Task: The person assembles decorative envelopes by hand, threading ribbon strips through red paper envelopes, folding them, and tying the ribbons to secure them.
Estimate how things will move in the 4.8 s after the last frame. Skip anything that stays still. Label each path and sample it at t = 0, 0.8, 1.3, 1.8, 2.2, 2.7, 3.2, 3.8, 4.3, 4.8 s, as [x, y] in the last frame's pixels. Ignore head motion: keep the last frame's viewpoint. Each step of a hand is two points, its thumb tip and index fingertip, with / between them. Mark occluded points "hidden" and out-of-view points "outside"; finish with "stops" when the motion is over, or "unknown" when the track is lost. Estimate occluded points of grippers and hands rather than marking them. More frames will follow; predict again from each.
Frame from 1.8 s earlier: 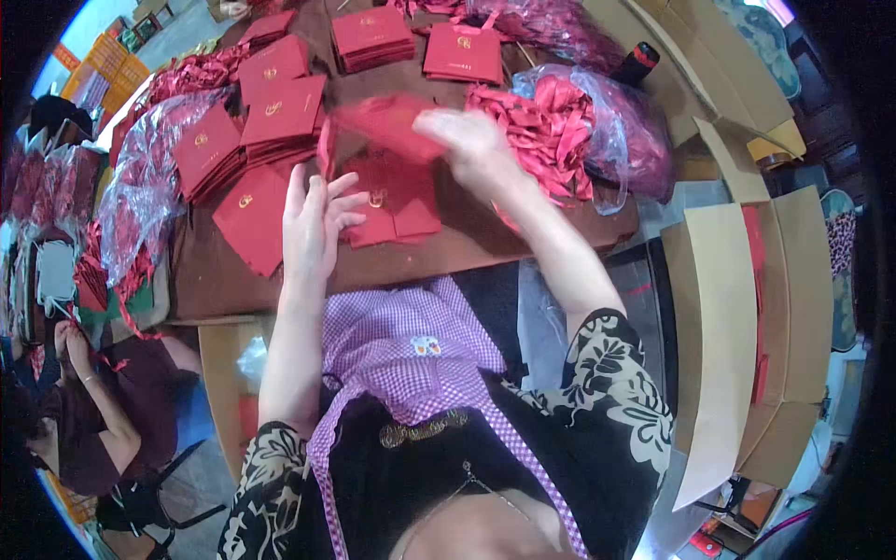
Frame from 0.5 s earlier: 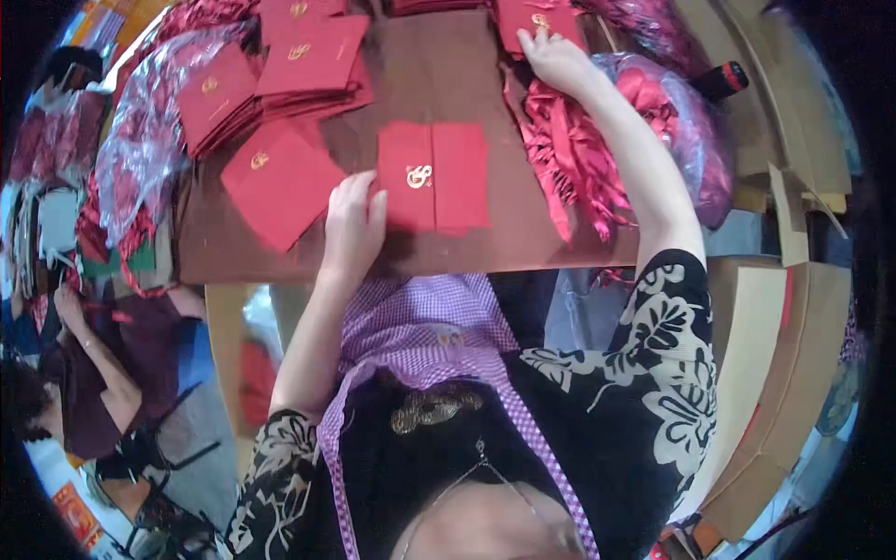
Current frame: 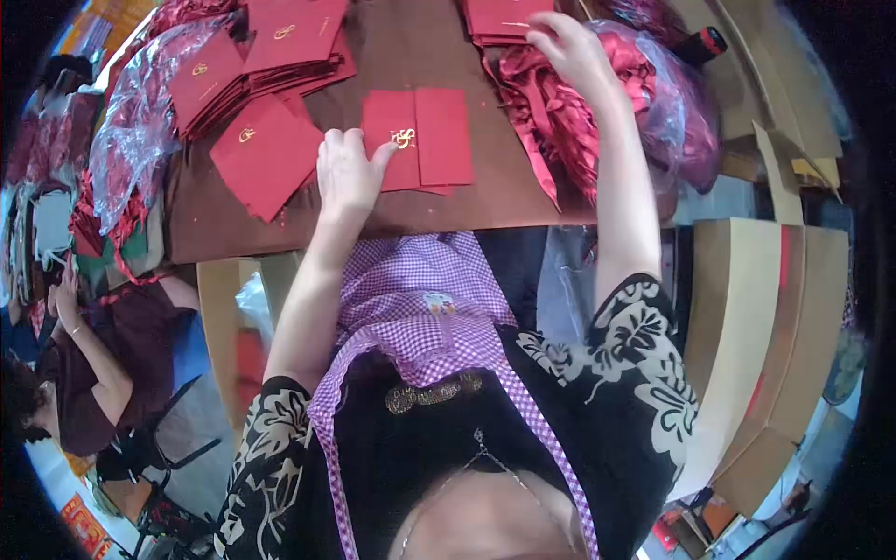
red paper gift bag with gold logo: [417, 137] [413, 156] [423, 182] [420, 196] [419, 196] [423, 202] [424, 194] [433, 209] [442, 210] [444, 208]
red satin ribbon strip: hidden [468, 150] [468, 124] [486, 144] [483, 135] [477, 118] [482, 112] [490, 102] [389, 158] [456, 158]
left hand: [388, 147]/[360, 138] [369, 162]/[366, 144] [386, 166]/[377, 154] [393, 168]/[385, 149] [393, 168]/[387, 150] [398, 173]/[397, 149] [395, 160]/[402, 145] [401, 168]/[403, 171] [316, 138]/[311, 125] [397, 197]/[384, 195]
right hand: [534, 38]/[533, 17] [527, 207]/[512, 190] [468, 179]/[454, 162] [419, 158]/[420, 151] [414, 159]/[419, 155] [417, 161]/[426, 159] [421, 158]/[431, 154] [419, 159]/[413, 155] [445, 147]/[440, 147] [492, 101]/[504, 101]

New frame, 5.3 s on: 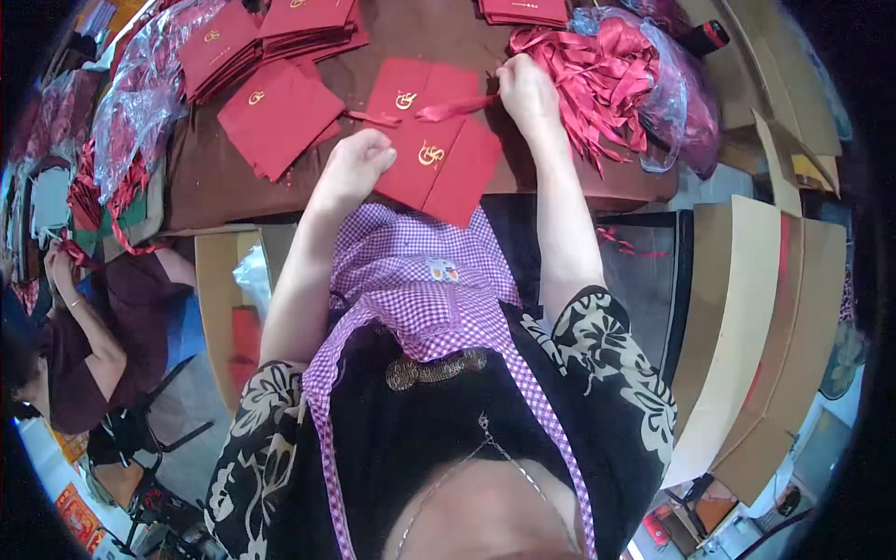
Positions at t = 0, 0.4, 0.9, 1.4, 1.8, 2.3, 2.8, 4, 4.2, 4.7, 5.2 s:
red paper gift bag with gold logo: [440, 164] [423, 143] [419, 139] [419, 137] [417, 134] [417, 136] [423, 139] [443, 202] [451, 212] [405, 195] [421, 161]
red satin ribbon strip: [451, 109] [421, 97] [424, 95] [429, 95] [428, 86] [428, 88] [429, 95] [397, 142] [397, 143] [363, 112] [354, 103]
left hand: [391, 155]/[385, 152] [392, 130]/[394, 124] [391, 130]/[391, 124] [397, 131]/[398, 127] [402, 145]/[399, 125] [399, 146]/[398, 126] [407, 150]/[408, 135] [352, 113]/[365, 120] [353, 118]/[365, 123] [387, 144]/[400, 131] [364, 126]/[370, 124]
right hand: [500, 68]/[511, 68] [431, 136]/[428, 129] [414, 145]/[416, 141] [419, 152]/[418, 146] [425, 131]/[427, 127] [425, 140]/[424, 137] [428, 143]/[428, 131] [457, 169]/[453, 169] [459, 169]/[454, 163] [430, 132]/[414, 125] [559, 161]/[538, 150]

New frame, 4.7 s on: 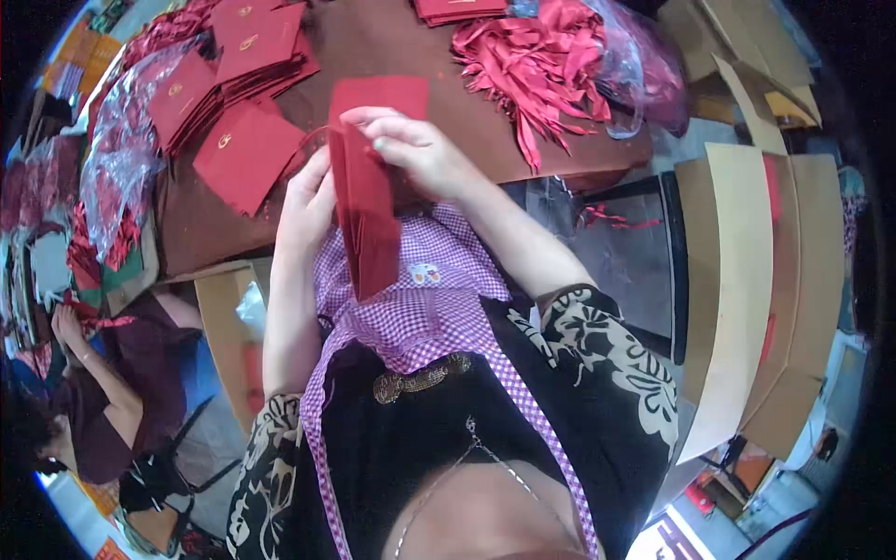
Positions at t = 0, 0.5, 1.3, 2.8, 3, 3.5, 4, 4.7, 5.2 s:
red paper gift bag with gold logo: [364, 210] [379, 174] [381, 166] [388, 172] stops
red satin ribbon strip: hidden hidden [446, 128] [474, 120] [462, 138] [455, 164] [454, 109] stops
left hand: [340, 165]/[351, 150] [319, 151]/[326, 149] [331, 148]/[333, 140] [347, 146]/[343, 135] [351, 144]/[347, 132] [358, 142]/[352, 129] [361, 142]/[355, 129] [366, 148]/[359, 129] [362, 151]/[356, 132]
right hand: [374, 146]/[358, 143] [514, 147]/[490, 141] [468, 120]/[462, 103] [473, 121]/[474, 115] [471, 116]/[472, 107] [421, 115]/[417, 107] [380, 129]/[380, 123] stops

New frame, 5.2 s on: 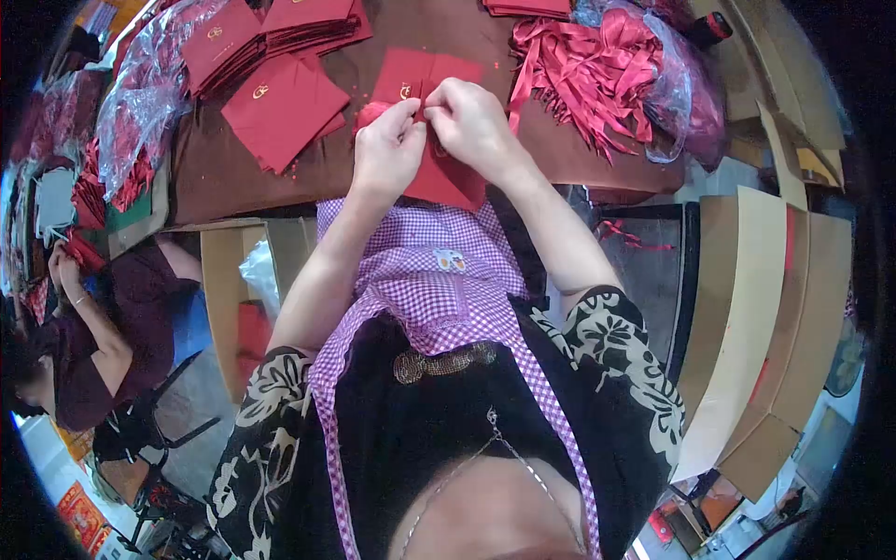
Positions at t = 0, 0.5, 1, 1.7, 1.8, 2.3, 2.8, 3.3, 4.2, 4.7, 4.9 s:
red paper gift bag with gold logo: [442, 153] [441, 151] [439, 172] [442, 173] [443, 172] [442, 158] [445, 133] [438, 146] [437, 125] stops
red satin ribbon strip: [370, 112] [365, 109] [365, 113] [372, 175] [371, 177] [373, 180] [374, 183] [377, 190] [401, 175] stops
red satin ribbon strip: [518, 98] [515, 101] [444, 129] [394, 115] [399, 116] [468, 116] [458, 82] [411, 103] [431, 76] stops
red satin ribbon strip: hidden hidden hidden hidden hidden [516, 136] [519, 124] [517, 116] stops
left hand: [414, 124]/[410, 103] [410, 114]/[415, 102] [408, 119]/[408, 125] [320, 100]/[316, 92] [378, 126]/[369, 125] [390, 143]/[384, 144] [391, 126]/[395, 127] [393, 136]/[393, 128] [404, 115]/[406, 109] stops
right hand: [432, 110]/[438, 105] [432, 115]/[431, 97] [438, 111]/[431, 113] [441, 113]/[438, 108] [439, 112]/[433, 106] [535, 121]/[531, 113] [570, 103]/[560, 85] [454, 129]/[444, 121] [431, 119]/[434, 112] [431, 118]/[436, 116] [432, 121]/[434, 120]

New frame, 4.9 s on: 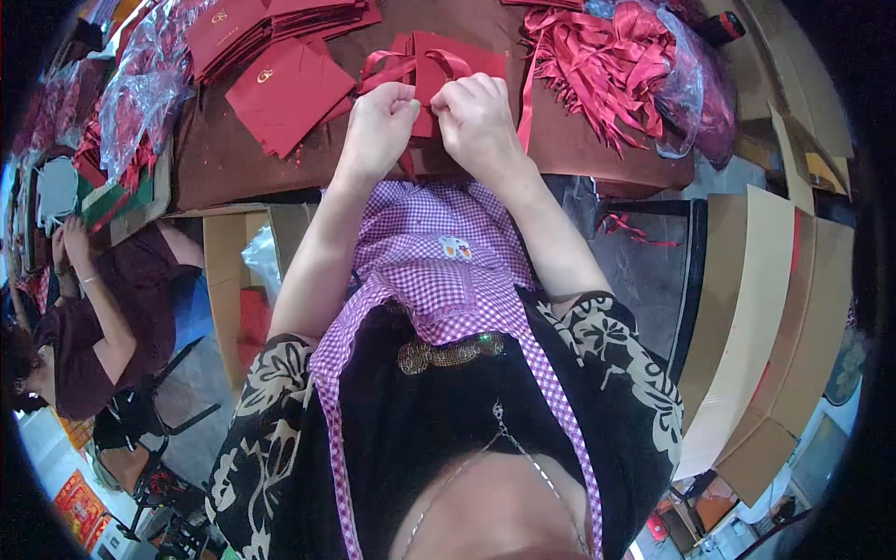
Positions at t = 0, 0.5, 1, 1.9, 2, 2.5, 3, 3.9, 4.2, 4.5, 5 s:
red paper gift bag with gold logo: [445, 109] [438, 120] [455, 140] [465, 141] [463, 138] [460, 109] [481, 95] [511, 82] outside outside outside
red satin ribbon strip: [407, 164] [411, 167] [416, 170] [403, 145] [417, 131] [399, 144] [417, 137] [393, 119] outside hidden hidden
red satin ribbon strip: [447, 60] [449, 65] [417, 64] [417, 101] [414, 102] [427, 80] [376, 101] [402, 81] outside outside hidden
left hand: [413, 100]/[411, 95] [419, 106]/[422, 97] [430, 119]/[439, 112] [377, 89]/[384, 102] [378, 84]/[393, 91] [362, 86]/[392, 84] [324, 98]/[338, 110] [373, 82]/[384, 67] [361, 61]/[345, 25] [300, 97]/[297, 80] [402, 81]/[380, 70]
right hand: [440, 107]/[442, 105] [442, 113]/[440, 110] [452, 126]/[451, 102] [472, 113]/[471, 105] [472, 108]/[459, 94] [454, 172]/[468, 110] [500, 138]/[492, 107] [513, 122]/[492, 71] [579, 9]/outside outside [532, 83]/[514, 66]

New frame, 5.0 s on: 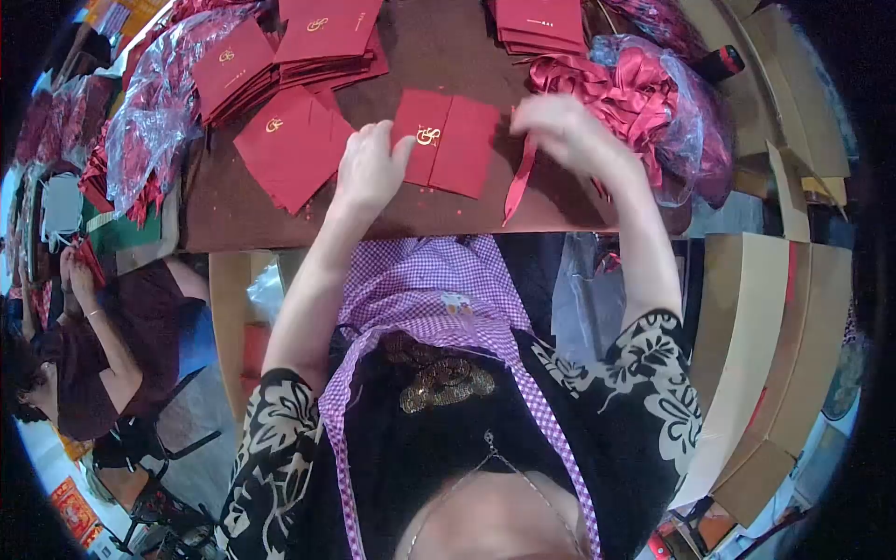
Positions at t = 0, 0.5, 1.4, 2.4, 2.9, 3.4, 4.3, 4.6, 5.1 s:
red paper gift bag with gold logo: [442, 141] [458, 146] [449, 195] [448, 207] [451, 204] [465, 212] [486, 196] [475, 190] [471, 187]
red satin ribbon strip: [519, 175] [527, 169] [521, 141] [528, 147] [527, 142] [486, 178] [487, 164] [478, 162] [500, 144]
left hand: [410, 140]/[388, 127] [419, 121]/[395, 103] [418, 156]/[414, 145] [429, 156]/[422, 142] [430, 147]/[434, 137] [414, 145]/[420, 146] [429, 185]/[429, 168] [417, 184]/[417, 168] [416, 180]/[417, 166]
right hand: [537, 144]/[520, 128] [536, 175]/[533, 167] [450, 154]/[451, 150] [443, 153]/[456, 152] [453, 152]/[460, 150] [471, 140]/[456, 121] [485, 124]/[480, 108] [541, 128]/[532, 122] [564, 174]/[561, 163]

